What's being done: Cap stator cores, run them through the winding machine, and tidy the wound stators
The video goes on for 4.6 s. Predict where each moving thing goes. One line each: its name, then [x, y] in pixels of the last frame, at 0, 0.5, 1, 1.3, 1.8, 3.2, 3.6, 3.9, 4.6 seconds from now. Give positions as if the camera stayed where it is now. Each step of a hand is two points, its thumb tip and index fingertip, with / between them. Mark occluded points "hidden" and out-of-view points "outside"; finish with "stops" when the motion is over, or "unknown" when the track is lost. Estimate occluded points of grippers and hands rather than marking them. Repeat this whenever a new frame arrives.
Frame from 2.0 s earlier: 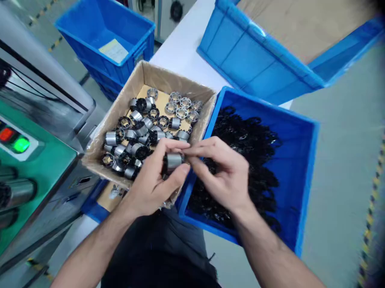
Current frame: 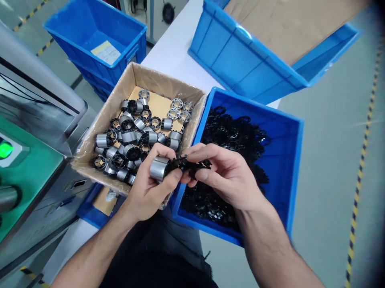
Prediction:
silver stator core: [173, 166] [165, 167] [164, 169] [167, 169] [148, 169] [148, 146] hidden hidden hidden
silver stator core: [159, 168] [162, 186] [160, 188] [159, 189] [158, 192] hidden [155, 169] [161, 160] [160, 171]
black plastic end cap: [182, 165] [172, 168] [171, 170] [172, 169] hidden hidden hidden hidden hidden
black plastic end cap: [202, 167] [193, 178] [187, 178] [188, 177] [187, 173] hidden hidden hidden hidden
black plastic end cap: hidden hidden hidden hidden hidden hidden hidden [204, 149] [183, 166]
left hand: [183, 173]/[172, 166] [155, 156]/[171, 152] [162, 159]/[175, 155] [164, 160]/[179, 157] [170, 166]/[167, 164] [161, 148]/[151, 137] [180, 158]/[177, 139] [170, 159]/[169, 155] [179, 171]/[172, 168]
right hand: [189, 174]/[188, 161] [168, 193]/[175, 162] [175, 178]/[170, 163] [171, 176]/[175, 162] [181, 170]/[185, 166] [199, 149]/[196, 144] [195, 170]/[189, 167] [205, 151]/[197, 149] [184, 171]/[185, 156]

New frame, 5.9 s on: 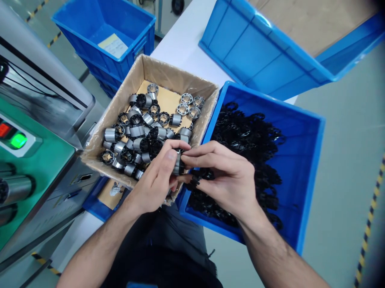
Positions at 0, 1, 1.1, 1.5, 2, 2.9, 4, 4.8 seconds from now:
silver stator core: [176, 163] [177, 159] [179, 160] [177, 161] [151, 104] hidden [178, 94] [178, 94]
silver stator core: hidden hidden hidden hidden hidden [203, 82] [180, 155] [172, 156]
silver stator core: hidden hidden hidden hidden hidden [200, 103] [177, 175] [175, 171]
black plastic end cap: [194, 182] [192, 160] [188, 161] [185, 161] hidden hidden hidden hidden
black plastic end cap: hidden hidden hidden hidden hidden [199, 158] [188, 155] hidden
black plastic end cap: hidden hidden hidden hidden hidden hidden [216, 161] [208, 152]
left hand: [176, 148]/[189, 151] [173, 149]/[186, 145] [175, 150]/[188, 143] [184, 155]/[191, 149] [156, 118]/[154, 111] [198, 101]/[197, 92] [179, 145]/[191, 146] [193, 151]/[181, 157]
right hand: [179, 174]/[182, 164] [188, 159]/[194, 153] [190, 158]/[191, 153] [186, 159]/[184, 164] [199, 157]/[199, 147] [199, 164]/[195, 160] [183, 168]/[189, 151] [211, 154]/[208, 146]

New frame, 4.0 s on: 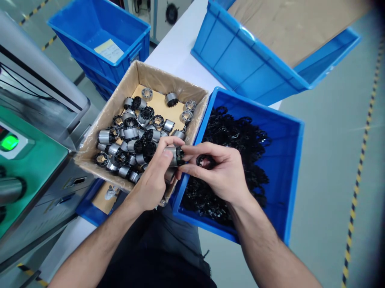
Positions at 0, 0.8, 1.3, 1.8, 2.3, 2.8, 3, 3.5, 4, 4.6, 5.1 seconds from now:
silver stator core: [173, 156] [164, 157] [169, 148] [172, 153] [175, 156] [173, 150] [156, 126] hidden hidden hidden hidden
silver stator core: [169, 175] [167, 171] [166, 169] [167, 173] [169, 174] [163, 170] [161, 169] [155, 165] [151, 162] [155, 159] [158, 160]
black plastic end cap: [205, 162] [198, 153] [193, 148] [180, 155] [181, 157] [182, 151] hidden hidden hidden hidden hidden
black plastic end cap: hidden hidden hidden hidden hidden hidden hidden hidden [192, 157] [163, 159] [165, 161]
black plastic end cap: hidden hidden hidden hidden hidden hidden hidden hidden [200, 158] [170, 160] [171, 163]
left hand: [170, 147]/[183, 148] [183, 151]/[173, 158] [173, 138]/[177, 127] [169, 142]/[182, 141] [172, 144]/[186, 145] [177, 148]/[181, 142] [175, 139]/[159, 110] [178, 161]/[178, 148] [140, 141]/[166, 166] [153, 152]/[167, 137] [154, 151]/[169, 140]
right hand: [175, 169]/[180, 152] [200, 155]/[197, 147] [198, 155]/[195, 149] [177, 168]/[181, 154] [178, 170]/[183, 159] [183, 166]/[189, 145] [232, 118]/[238, 106] [210, 129]/[207, 120] [182, 171]/[187, 149] [160, 176]/[171, 147] [164, 176]/[165, 155]

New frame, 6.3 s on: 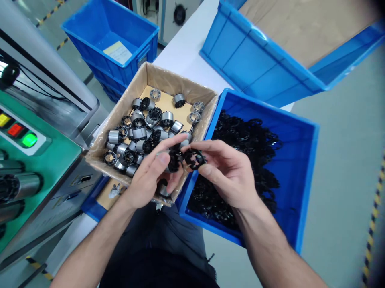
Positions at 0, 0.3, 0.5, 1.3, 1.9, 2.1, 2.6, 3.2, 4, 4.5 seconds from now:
silver stator core: [168, 159] [157, 157] [170, 157] [174, 162] hidden hidden hidden hidden hidden hidden
silver stator core: hidden hidden hidden hidden hidden hidden [204, 99] [190, 154] [177, 161] [177, 160]
black plastic end cap: [175, 161] [159, 146] hidden hidden hidden hidden hidden hidden hidden hidden
black plastic end cap: [194, 158] [198, 161] [190, 159] [180, 161] hidden hidden hidden hidden hidden hidden
black plastic end cap: hidden hidden hidden hidden [211, 148] [212, 146] [236, 138] [230, 135] [185, 161] [184, 160]
black plastic end cap: hidden hidden hidden hidden hidden hidden hidden [245, 157] [208, 160] [205, 160]
left hand: [171, 151]/[186, 145] [162, 144]/[166, 139] [173, 148]/[182, 147] [169, 151]/[185, 150] [181, 127]/[176, 120] [196, 111]/[193, 113] [193, 108]/[198, 104] [200, 143]/[194, 150] [176, 148]/[189, 143] [176, 150]/[187, 143]
right hand: [191, 169]/[189, 149] [189, 178]/[196, 152] [182, 176]/[190, 148] [171, 178]/[177, 158] [208, 154]/[206, 141] [210, 151]/[205, 144] [237, 120]/[229, 116] [230, 130]/[231, 129] [187, 154]/[183, 153] [187, 155]/[186, 157]

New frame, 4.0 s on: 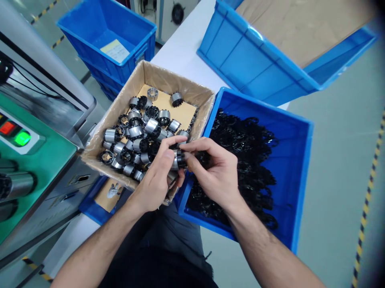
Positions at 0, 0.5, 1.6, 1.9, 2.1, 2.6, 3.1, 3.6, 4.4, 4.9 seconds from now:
silver stator core: [173, 159] [173, 158] [175, 162] [170, 155] [179, 168] [174, 150] [175, 160] [161, 155] hidden hidden
silver stator core: hidden hidden hidden hidden hidden [168, 172] [171, 182] [171, 174] [170, 161] [170, 158]
black plastic end cap: [203, 158] [201, 158] [206, 165] [206, 165] [202, 165] [197, 157] [182, 160] [170, 153] hidden hidden
black plastic end cap: hidden hidden hidden hidden hidden hidden hidden hidden [229, 134] [179, 158]
left hand: [172, 146]/[185, 142] [171, 148]/[183, 142] [173, 152]/[185, 144] [183, 154]/[189, 151] [203, 172]/[188, 163] [169, 145]/[180, 140] [170, 148]/[185, 147] [177, 162]/[168, 147] [165, 137]/[182, 159] [172, 152]/[182, 142]
right hand: [184, 153]/[179, 152] [183, 153]/[182, 155] [184, 158]/[183, 161] [199, 144]/[194, 145] [194, 206]/[191, 154] [193, 153]/[188, 147] [188, 154]/[182, 155] [198, 145]/[200, 139] [221, 139]/[223, 139] [177, 169]/[182, 148]

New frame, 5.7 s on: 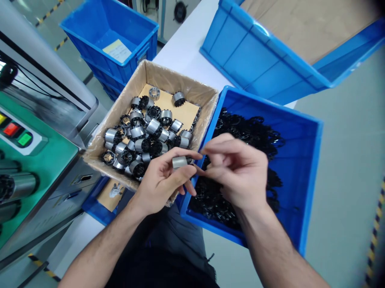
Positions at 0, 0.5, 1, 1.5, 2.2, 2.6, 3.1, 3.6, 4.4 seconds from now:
silver stator core: [180, 162] [166, 176] [166, 158] [177, 162] [184, 112] [187, 108] stops
silver stator core: [154, 93] [154, 93] [154, 93] [154, 93] [154, 93] [155, 90] [199, 90] [182, 157] hidden
black plastic end cap: hidden [197, 164] [191, 163] [183, 163] hidden hidden hidden hidden hidden
black plastic end cap: hidden hidden hidden hidden hidden hidden [228, 136] [202, 158] [188, 160]
black plastic end cap: hidden hidden hidden hidden hidden hidden [238, 129] [220, 136] [213, 144]
left hand: [195, 166]/[196, 164] [197, 170]/[185, 173] [154, 142]/[176, 154] [172, 149]/[184, 154] [189, 110]/[189, 99] [157, 99]/[154, 88] [200, 74]/[198, 91] [184, 148]/[190, 143] unknown
right hand: [196, 163]/[202, 152] [192, 175]/[195, 155] [185, 174]/[192, 157] [177, 178]/[181, 165] [203, 158]/[202, 146] [205, 155]/[198, 146] [233, 135]/[233, 119] [199, 153]/[204, 151] [192, 156]/[188, 160]

